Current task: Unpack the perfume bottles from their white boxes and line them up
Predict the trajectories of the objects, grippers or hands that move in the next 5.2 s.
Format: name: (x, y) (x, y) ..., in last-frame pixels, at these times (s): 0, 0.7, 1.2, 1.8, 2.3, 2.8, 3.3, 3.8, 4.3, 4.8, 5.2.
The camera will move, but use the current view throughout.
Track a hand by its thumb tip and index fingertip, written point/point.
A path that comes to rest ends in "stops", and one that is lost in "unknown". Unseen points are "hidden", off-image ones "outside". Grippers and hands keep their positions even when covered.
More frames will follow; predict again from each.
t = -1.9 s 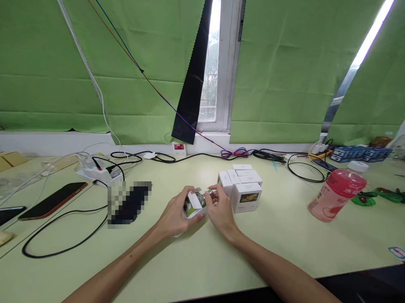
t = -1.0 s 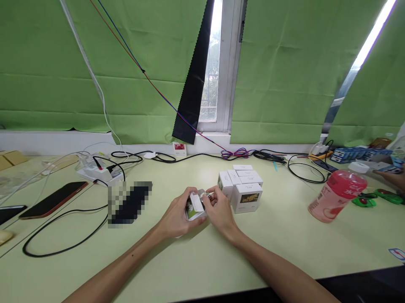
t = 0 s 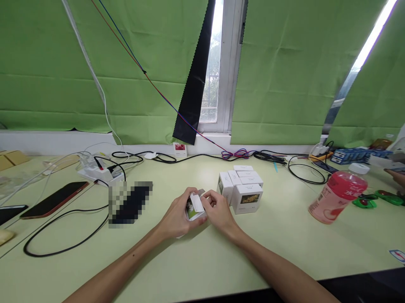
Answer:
left hand: (204, 217)/(199, 197) (203, 217)/(199, 197) (205, 216)/(199, 196) (203, 209)/(192, 189) (199, 204)/(184, 184) (198, 206)/(184, 185) (192, 201)/(185, 184) (182, 192)/(186, 191) (193, 196)/(191, 185) stops
right hand: (202, 198)/(202, 204) (203, 198)/(199, 206) (203, 196)/(199, 203) (210, 190)/(207, 195) (209, 193)/(207, 192) (203, 197)/(202, 189) (202, 198)/(200, 188) (202, 198)/(198, 190) (206, 195)/(202, 188) (204, 197)/(196, 189) (203, 198)/(192, 194)

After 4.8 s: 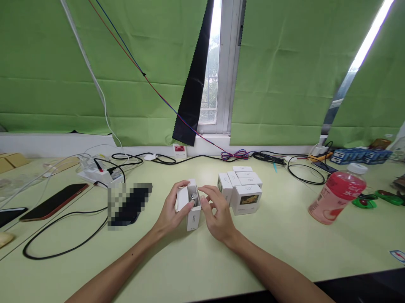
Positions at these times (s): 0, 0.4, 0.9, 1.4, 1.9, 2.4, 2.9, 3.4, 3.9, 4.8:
right hand: (203, 199)/(196, 190) (202, 200)/(192, 196) (202, 199)/(191, 196) (201, 201)/(191, 197) (202, 200)/(190, 198) (201, 201)/(189, 198) (201, 205)/(189, 200) (201, 208)/(189, 207) (202, 207)/(189, 206) (201, 209)/(188, 209)

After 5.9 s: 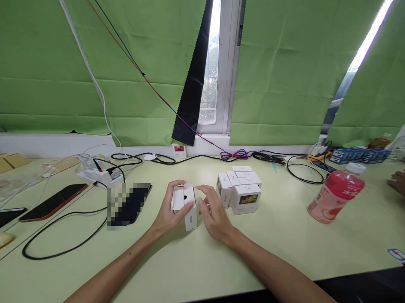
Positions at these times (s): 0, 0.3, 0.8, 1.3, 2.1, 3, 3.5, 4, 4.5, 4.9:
left hand: (191, 201)/(186, 185) (190, 200)/(186, 185) (191, 200)/(185, 180) (192, 200)/(186, 183) (191, 200)/(196, 182) (188, 196)/(197, 188) (189, 196)/(198, 189) (190, 197)/(198, 190) (188, 191)/(193, 188) (187, 192)/(189, 188)
right hand: (201, 201)/(194, 189) (201, 200)/(197, 185) (199, 200)/(193, 185) (200, 199)/(194, 185) (200, 200)/(191, 189) (204, 193)/(198, 192) (203, 192)/(201, 193) (202, 193)/(201, 197) (197, 199)/(202, 196) (201, 196)/(205, 194)

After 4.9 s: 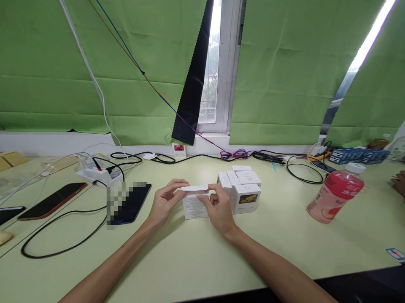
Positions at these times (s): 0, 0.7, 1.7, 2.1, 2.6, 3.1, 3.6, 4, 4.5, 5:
left hand: (186, 191)/(189, 187) (180, 189)/(188, 188) (187, 189)/(186, 190) (187, 190)/(186, 193) (187, 191)/(188, 194) (186, 192)/(188, 195) (187, 193)/(189, 193) (187, 193)/(190, 194) (188, 194)/(189, 197) (187, 191)/(186, 199)
right hand: (201, 196)/(205, 193) (207, 191)/(203, 196) (207, 189)/(203, 193) (206, 191)/(207, 195) (206, 191)/(209, 195) (206, 192)/(210, 194) (207, 191)/(210, 194) stops

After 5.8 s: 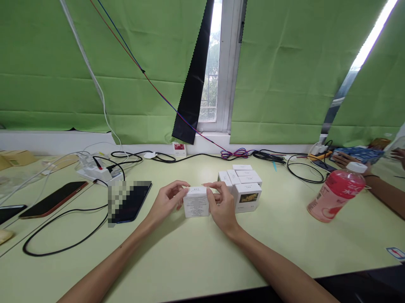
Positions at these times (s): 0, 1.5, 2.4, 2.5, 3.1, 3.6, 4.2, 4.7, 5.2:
white perfume box: (197, 202) (198, 200) (206, 191) (206, 190) (211, 189) (193, 184) (188, 183) stops
white perfume box: (225, 179) (225, 179) (225, 179) (225, 179) (221, 187) (204, 184) (198, 183) stops
white perfume box: (234, 178) (234, 178) (234, 178) (234, 178) (229, 182) (212, 179) (208, 177) stops
white perfume box: (247, 197) (247, 197) (247, 197) (247, 197) (245, 198) (225, 193) (221, 194) stops
white perfume box: (250, 179) (250, 179) (250, 179) (250, 179) (244, 180) (226, 176) (223, 175) stops
white perfume box: (247, 173) (247, 173) (247, 173) (247, 173) (241, 174) (225, 170) (221, 169) stops
white perfume box: (242, 167) (242, 167) (242, 167) (242, 167) (237, 167) (220, 164) (216, 163) stops
left hand: (190, 189)/(190, 190) (194, 201)/(199, 187) (208, 203)/(207, 183) (212, 202)/(211, 182) (217, 195)/(207, 172) (201, 189)/(192, 169) (178, 175)/(187, 174) (180, 174)/(185, 176) (182, 186)/(181, 181)
right hand: (208, 190)/(208, 189) (210, 193)/(207, 184) (264, 165)/(254, 169) (261, 168)/(249, 171) (253, 172)/(237, 176) (235, 168)/(220, 171) (242, 172)/(239, 176) (241, 179)/(241, 175) (238, 183)/(240, 177)

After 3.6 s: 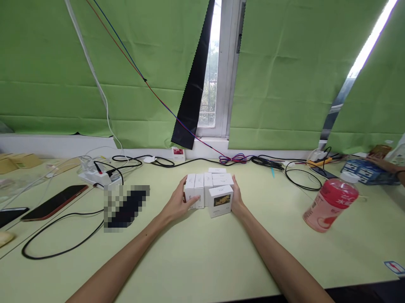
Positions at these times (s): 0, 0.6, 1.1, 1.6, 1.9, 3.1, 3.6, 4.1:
left hand: (197, 196)/(189, 175) (175, 182)/(184, 180) (176, 181)/(182, 182) (180, 192)/(179, 187) (180, 192)/(179, 187) (176, 182)/(183, 185) (179, 187)/(181, 182) (201, 204)/(205, 186)
right hand: (232, 174)/(217, 177) (239, 178)/(236, 182) (238, 186)/(238, 181) (235, 189)/(237, 183) (235, 189)/(237, 183) (237, 179)/(232, 182) (232, 189)/(229, 184) (228, 191)/(225, 182)

